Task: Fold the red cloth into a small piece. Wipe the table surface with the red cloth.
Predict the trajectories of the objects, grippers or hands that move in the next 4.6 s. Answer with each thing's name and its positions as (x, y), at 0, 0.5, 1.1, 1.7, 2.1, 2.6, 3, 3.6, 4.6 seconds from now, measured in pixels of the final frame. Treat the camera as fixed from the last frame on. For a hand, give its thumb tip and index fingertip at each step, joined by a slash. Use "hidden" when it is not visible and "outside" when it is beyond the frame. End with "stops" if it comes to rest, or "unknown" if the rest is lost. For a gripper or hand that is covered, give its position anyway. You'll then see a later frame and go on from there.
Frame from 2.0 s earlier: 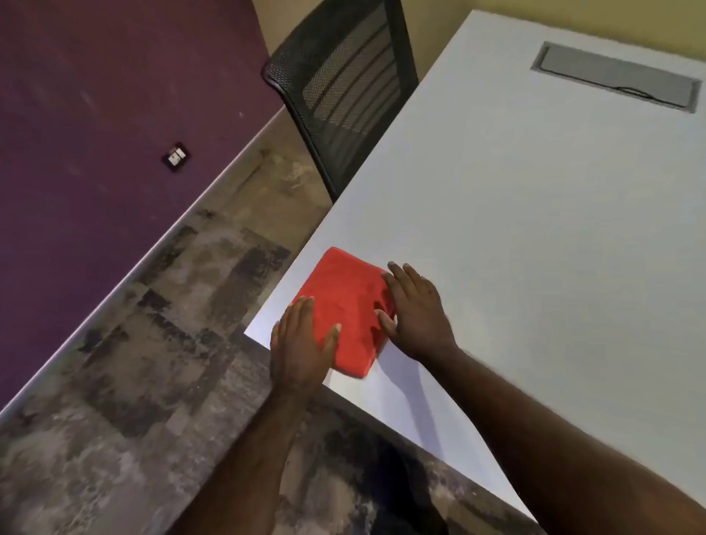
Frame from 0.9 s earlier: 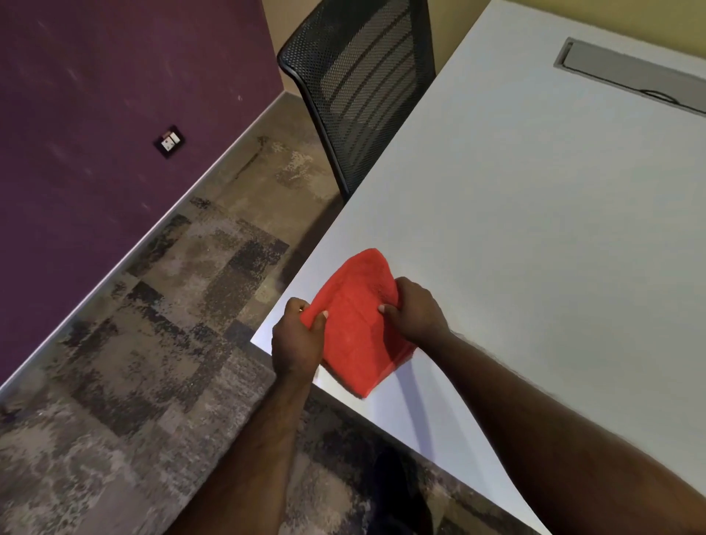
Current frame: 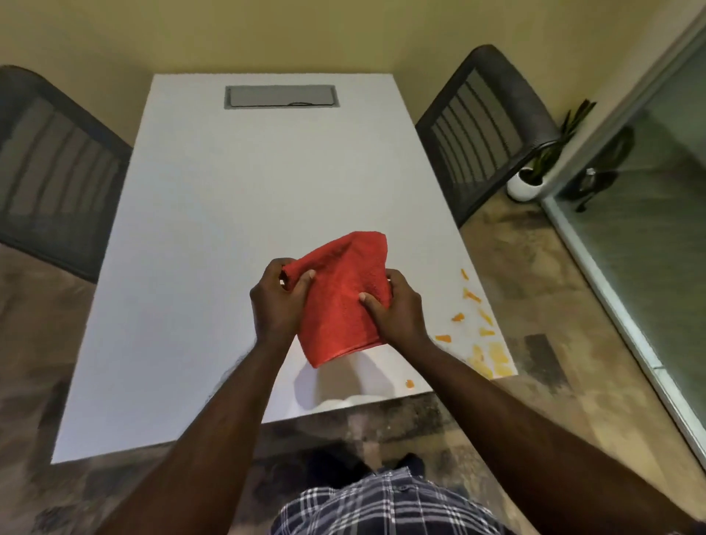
red cloth: (340, 296) (443, 291) (486, 286) (479, 255) (473, 275) (446, 313) (451, 316) (426, 340) (428, 357)
left hand: (311, 271)/(299, 267) (429, 285)/(418, 269) (449, 257)/(453, 247) (489, 243)/(466, 241) (467, 262)/(463, 260) (440, 291)/(462, 300) (394, 329)/(375, 315) (372, 362)/(355, 331) (369, 361)/(354, 333)
right hand: (360, 293)/(378, 273) (465, 287)/(480, 268) (510, 270)/(511, 255) (471, 316)/(466, 265) (473, 326)/(482, 252) (441, 352)/(446, 288) (440, 340)/(457, 299) (397, 354)/(410, 322) (410, 364)/(415, 337)

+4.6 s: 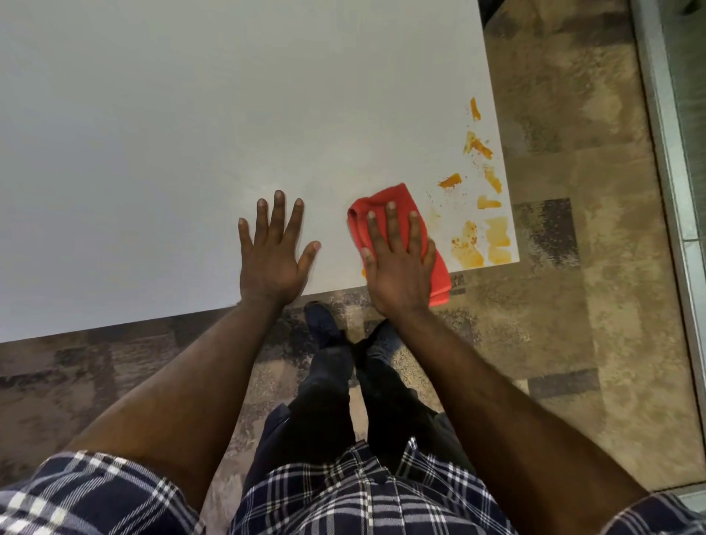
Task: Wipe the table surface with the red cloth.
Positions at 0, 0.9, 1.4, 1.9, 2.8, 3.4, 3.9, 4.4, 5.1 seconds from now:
red cloth: (396, 238) (360, 250) (377, 237) (448, 230) (448, 168) (454, 111) (484, 145) (500, 226) (481, 123)
left hand: (312, 242)/(294, 203) (291, 239)/(290, 203) (299, 236)/(292, 202) (310, 223)/(305, 190) (322, 214)/(318, 182) (333, 203)/(326, 170) stops
right hand: (369, 247)/(380, 210) (336, 273)/(340, 231) (346, 255)/(355, 214) (408, 236)/(426, 199) (417, 177)/(429, 138) (425, 111)/(452, 76) (454, 147)/(481, 113) (473, 231)/(496, 199) (477, 109)/(504, 80)

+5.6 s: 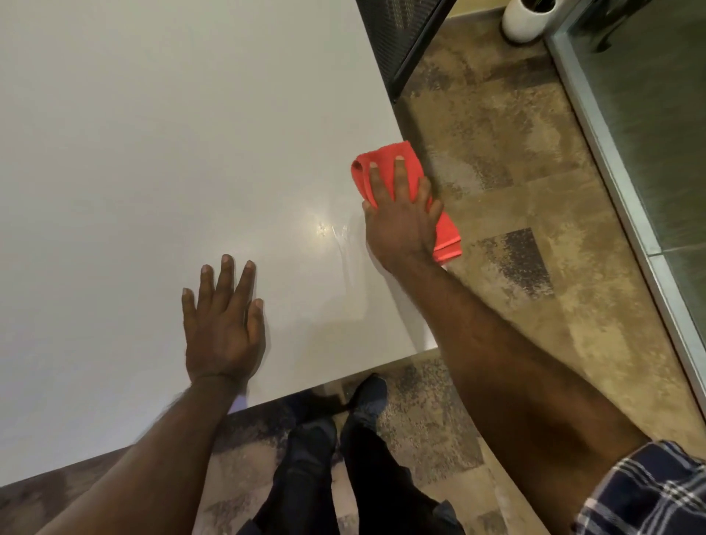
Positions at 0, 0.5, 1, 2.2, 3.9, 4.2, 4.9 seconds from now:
red cloth: (403, 199) (330, 313) (310, 354) (344, 362) hidden (407, 339) (429, 330)
left hand: (252, 301)/(244, 265) (238, 300)/(236, 265) (235, 306)/(237, 267) (270, 329)/(285, 294) (280, 334)/(288, 293) stops
right hand: (368, 205)/(379, 167) (291, 329)/(301, 283) (268, 371)/(299, 330) (342, 348)/(389, 365) unknown

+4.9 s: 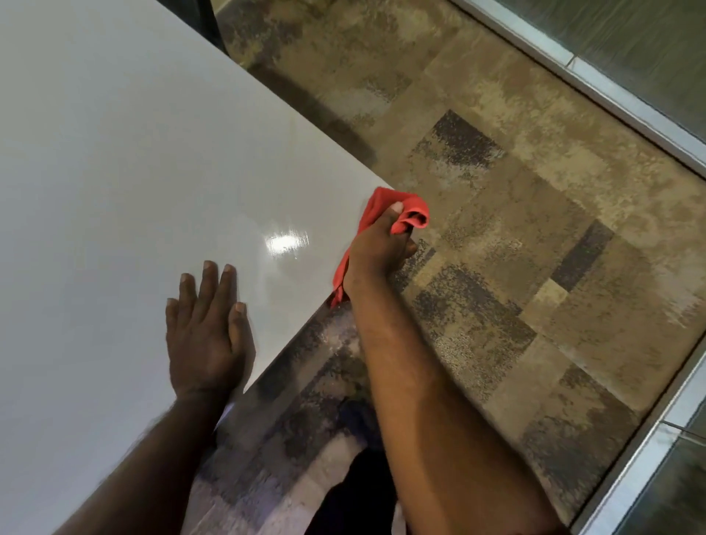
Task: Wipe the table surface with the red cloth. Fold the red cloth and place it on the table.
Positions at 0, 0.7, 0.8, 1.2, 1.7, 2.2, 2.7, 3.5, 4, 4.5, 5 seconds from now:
red cloth: (377, 224) (366, 181) (358, 174) (292, 123) (307, 145) (295, 170) (293, 128) (353, 166) (383, 181) (388, 224) (334, 296)
left hand: (233, 305)/(224, 266) (230, 221)/(208, 200) (231, 219)/(208, 196) (231, 222)/(208, 198) (230, 218)/(206, 196) (229, 218)/(206, 198) (227, 221)/(207, 199) (231, 221)/(208, 200) (230, 219)/(206, 197) (228, 221)/(208, 198) (203, 249)/(187, 220)
right hand: (397, 203)/(384, 220) (352, 147)/(350, 168) (340, 139)/(339, 167) (275, 87)/(283, 110) (271, 161)/(272, 107) (254, 187)/(248, 131) (251, 116)/(287, 89) (341, 147)/(350, 170) (380, 165)/(379, 191) (389, 214)/(386, 223) (337, 281)/(326, 297)

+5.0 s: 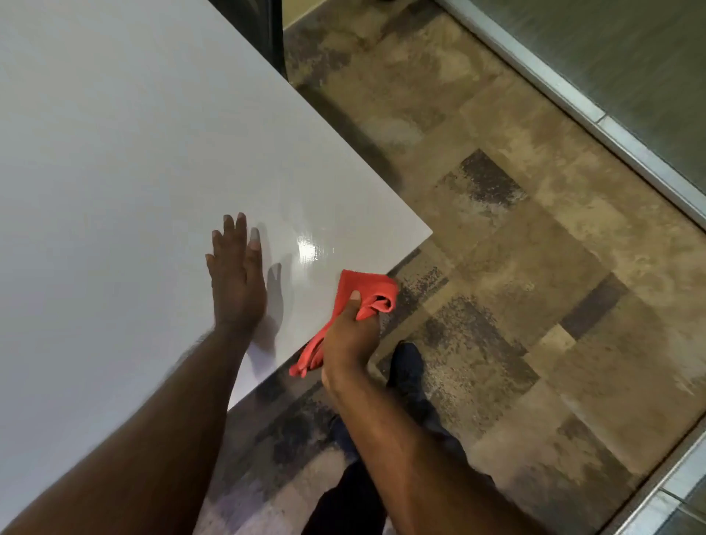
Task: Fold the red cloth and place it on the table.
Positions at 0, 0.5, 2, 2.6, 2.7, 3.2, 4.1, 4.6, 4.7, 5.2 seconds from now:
red cloth: (353, 307) (220, 316) outside outside outside outside outside outside outside outside
left hand: (246, 248)/(235, 221) (175, 319)/(205, 293) outside outside outside outside outside outside outside outside
right hand: (358, 294)/(345, 307) (237, 289)/(252, 297) outside outside outside outside outside outside outside outside

